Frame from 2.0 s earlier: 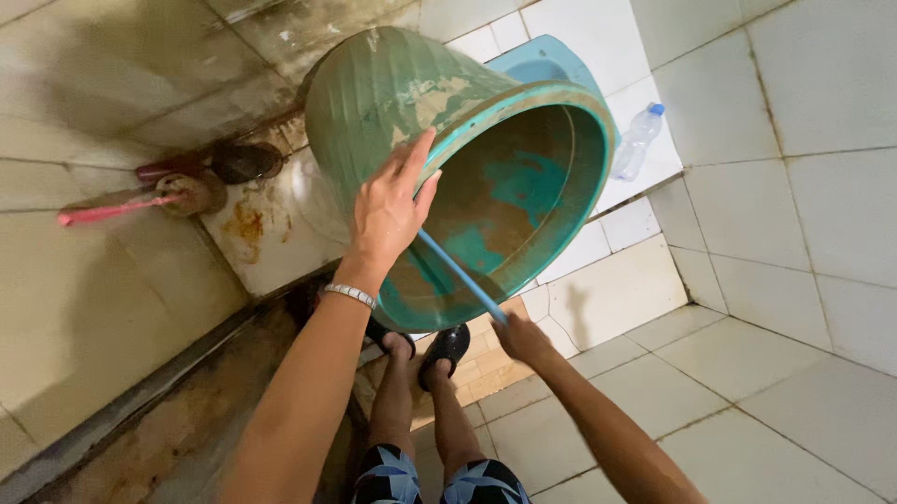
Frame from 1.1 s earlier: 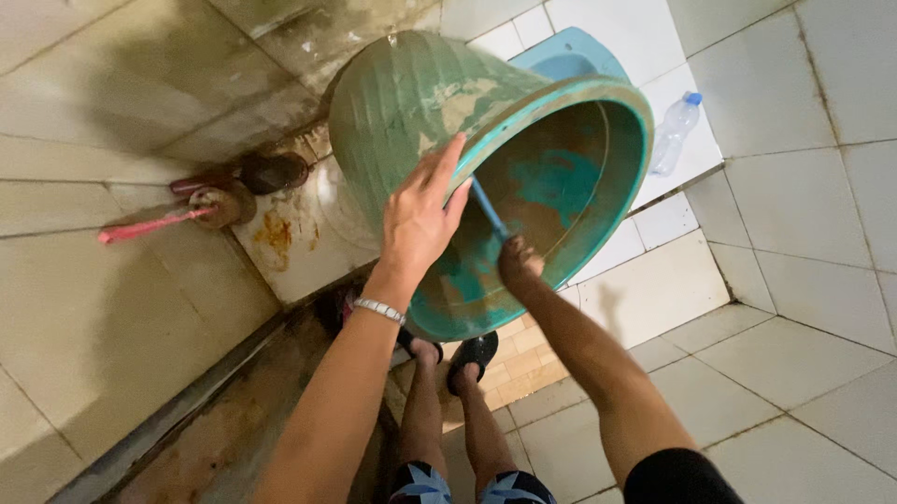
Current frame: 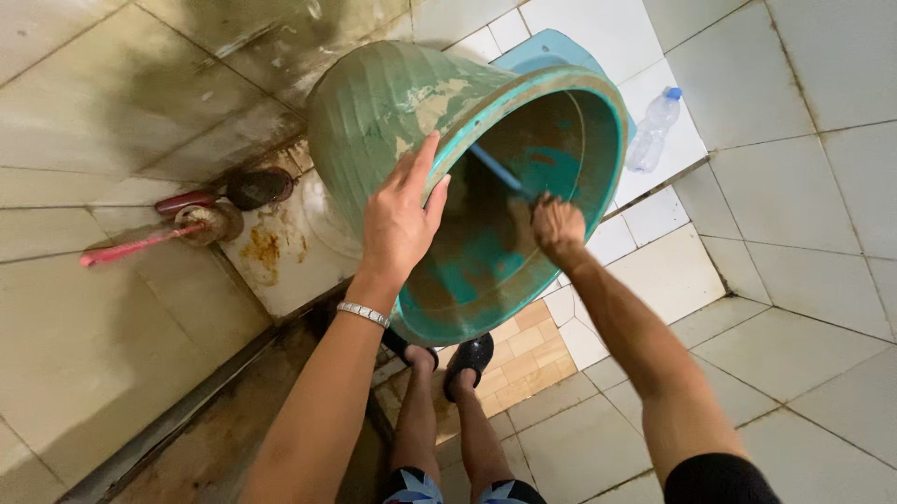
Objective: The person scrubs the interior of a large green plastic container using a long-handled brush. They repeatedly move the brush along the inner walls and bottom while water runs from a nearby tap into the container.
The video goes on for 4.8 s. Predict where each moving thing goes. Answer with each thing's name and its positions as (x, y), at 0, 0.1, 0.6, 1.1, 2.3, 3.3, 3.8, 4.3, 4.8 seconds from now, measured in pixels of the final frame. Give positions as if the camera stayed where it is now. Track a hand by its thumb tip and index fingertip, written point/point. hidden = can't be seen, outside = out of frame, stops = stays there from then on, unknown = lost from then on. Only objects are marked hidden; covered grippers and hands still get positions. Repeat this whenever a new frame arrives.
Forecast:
large green plastic bucket: (468, 182) (467, 184) (467, 178) (473, 184) (492, 173) (514, 196) (542, 193) (564, 196) (566, 207)
long-handled blue scrub brush: (495, 168) (508, 151) (500, 164) (473, 199) (454, 259) (496, 167) (475, 264) (580, 289) (535, 280)
left hand: (446, 182)/(434, 132) (447, 180)/(433, 131) (434, 188)/(420, 139) (440, 184)/(428, 134) (471, 169)/(460, 117) (471, 174)/(463, 125) (511, 158)/(500, 112) (517, 161)/(505, 110) (496, 174)/(489, 127)
right hand: (543, 209)/(548, 198) (557, 192)/(560, 171) (544, 196)/(552, 192) (519, 226)/(525, 223) (476, 277)/(468, 291) (532, 209)/(538, 208) (497, 277)/(511, 303) (626, 345)/(632, 365) (565, 339)/(568, 345)

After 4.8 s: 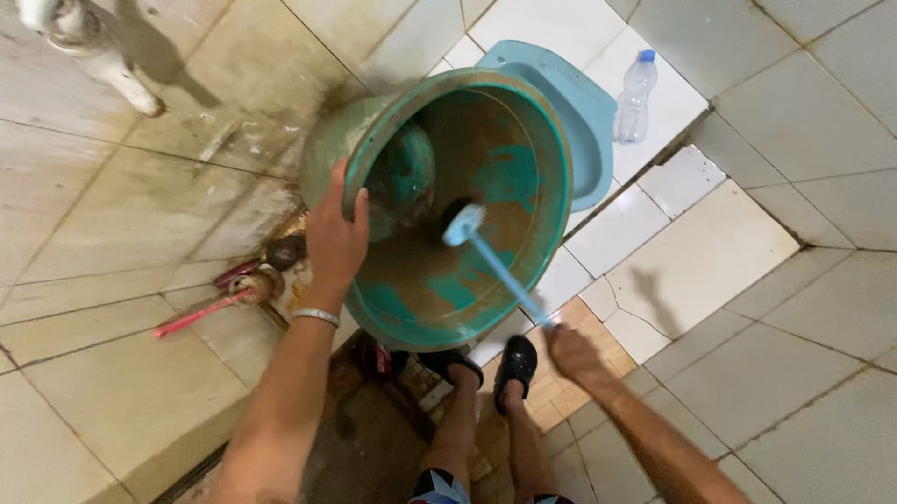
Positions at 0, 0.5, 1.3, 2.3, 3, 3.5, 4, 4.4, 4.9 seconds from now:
large green plastic bucket: (443, 203) (450, 220) (435, 200) (424, 202) (422, 199) (424, 203) (416, 198) (419, 208) (411, 201)
long-handled blue scrub brush: (505, 276) (492, 321) (490, 343) (487, 318) (568, 239) (467, 323) (554, 244) (531, 291) (508, 281)
left hand: (364, 192)/(343, 157) (386, 209)/(369, 170) (385, 191)/(361, 153) (394, 205)/(366, 170) (395, 205)/(365, 171) (396, 209)/(371, 171) (400, 207)/(374, 173) (391, 199)/(368, 159) (383, 177)/(366, 134)
right hand: (544, 328)/(554, 333) (536, 376)/(542, 383) (538, 390)/(553, 418) (527, 358)/(528, 378) (609, 294)/(634, 299) (500, 356)/(513, 388) (592, 306)/(615, 317) (561, 348)/(579, 362) (556, 338)/(571, 337)

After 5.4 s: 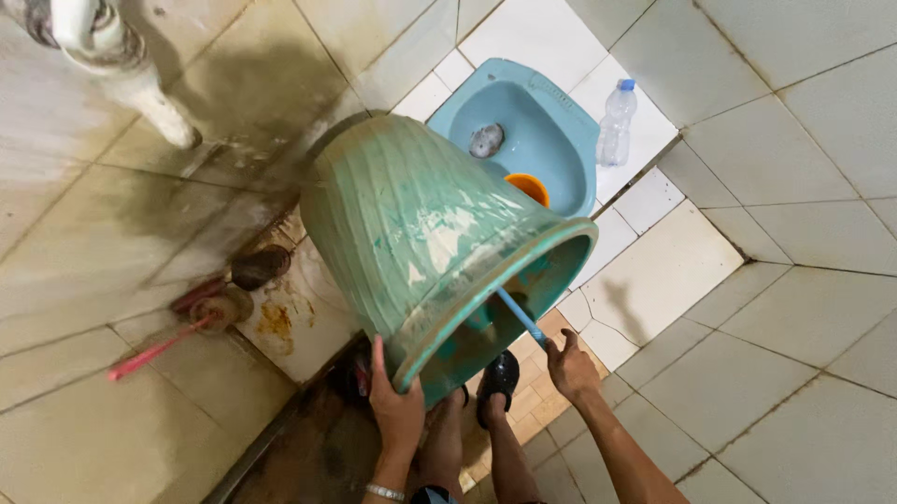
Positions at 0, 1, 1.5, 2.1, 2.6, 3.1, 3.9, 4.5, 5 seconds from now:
large green plastic bucket: (437, 252) (427, 261) (424, 271) (416, 242) (392, 271) (404, 280) (412, 262) (389, 273) (395, 277)
long-handled blue scrub brush: (520, 314) (497, 315) (497, 330) (483, 322) (467, 343) (519, 371) (471, 305) (496, 319) (448, 298)
left hand: (414, 371)/(375, 336) (354, 234)/(313, 192) (325, 316)/(285, 297) (336, 349)/(306, 334) (339, 337)/(304, 315) (387, 321)/(355, 286) (375, 294)/(346, 258) (357, 304)/(326, 267) (326, 324)/(345, 268)
right hand: (549, 340)/(566, 333) (546, 374)/(552, 376) (547, 381)/(554, 384) (532, 374)/(539, 381) (520, 389)/(527, 392) (591, 409)/(612, 424) (513, 346)/(519, 337) (554, 356)/(543, 332) (494, 324)/(486, 288)

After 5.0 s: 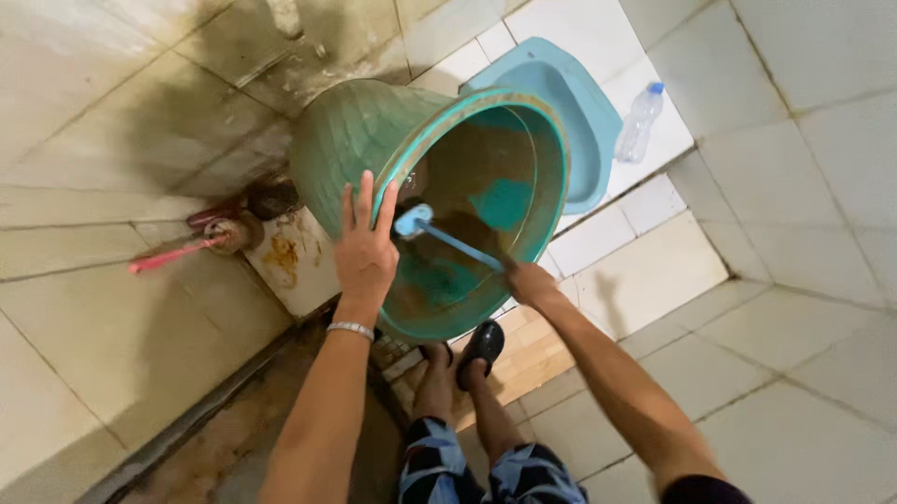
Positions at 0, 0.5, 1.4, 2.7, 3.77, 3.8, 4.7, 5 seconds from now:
large green plastic bucket: (435, 200) (449, 198) (445, 185) (448, 188) (425, 170) (425, 170) (422, 177) (415, 181)
long-handled blue scrub brush: (462, 246) (554, 311) (559, 293) (554, 308) (558, 329) (557, 326) (524, 310) (533, 326)
left hand: (364, 232)/(394, 181) (388, 226)/(410, 171) (391, 217)/(416, 160) (387, 216)/(412, 168) (395, 215)/(419, 155) (396, 214)/(419, 155) (378, 221)/(399, 168) (377, 224)/(398, 169)
right hand: (501, 276)/(498, 242) (609, 367)/(608, 344) (625, 357)/(619, 326) (613, 371)/(611, 343) (614, 398)/(612, 370) (616, 396)/(614, 369) (580, 367)/(577, 343) (594, 393)/(593, 367)

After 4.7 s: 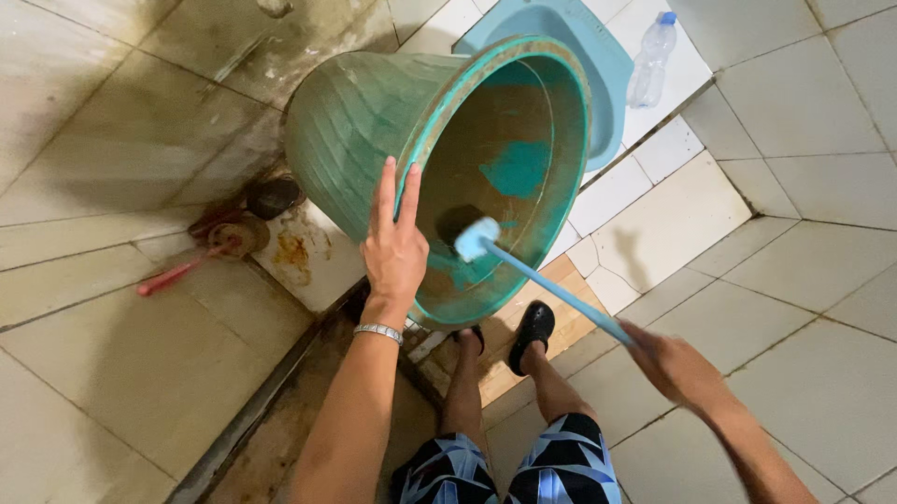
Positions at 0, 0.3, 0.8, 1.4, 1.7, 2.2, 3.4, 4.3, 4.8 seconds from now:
large green plastic bucket: (440, 168) (433, 173) (436, 173) (419, 172) (430, 173) (434, 166) (447, 171) (434, 183) (435, 174)
long-handled blue scrub brush: (559, 291) (572, 307) (465, 234) (570, 304) (474, 247) (578, 284) (605, 308) (540, 232) (545, 238)
left hand: (397, 222)/(415, 162) (395, 225)/(413, 163) (398, 222)/(416, 163) (398, 217)/(417, 157) (407, 211)/(433, 148) (416, 208)/(440, 144) (415, 206)/(446, 147) (392, 222)/(421, 170) (419, 204)/(444, 146)
right hand: (628, 346)/(620, 320) (648, 373)/(642, 344) (506, 268)/(503, 250) (648, 371)/(644, 343) (501, 276)/(500, 261) (646, 350)/(645, 323) (674, 384)/(676, 353) (601, 275)/(598, 256) (599, 293)/(599, 273)

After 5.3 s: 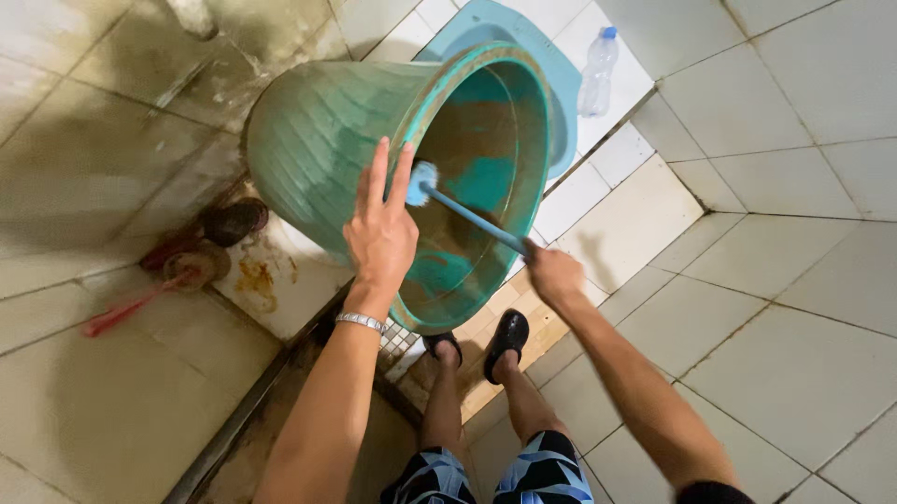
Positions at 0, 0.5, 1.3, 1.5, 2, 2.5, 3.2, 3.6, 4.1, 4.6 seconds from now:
large green plastic bucket: (406, 176) (404, 166) (426, 164) (423, 165) (425, 164) (403, 180) (404, 186) (395, 187) (405, 181) (393, 186)
long-handled blue scrub brush: (476, 220) (563, 243) (571, 251) (593, 266) (438, 194) (586, 274) (448, 201) (600, 280) (455, 208) (542, 259)
left hand: (389, 208)/(408, 144) (406, 202)/(424, 134) (399, 200)/(418, 138) (395, 201)/(416, 138) (394, 199)/(414, 136) (370, 220)/(388, 162) (363, 223)/(384, 167) stops
right hand: (526, 260)/(526, 244) (623, 306)/(626, 278) (636, 314)/(640, 291) (655, 332)/(660, 309) (472, 222)/(474, 216) (656, 345)/(662, 320) (489, 235)/(494, 225) (669, 349)/(677, 322) (504, 241)/(503, 230) (617, 317)/(615, 290)

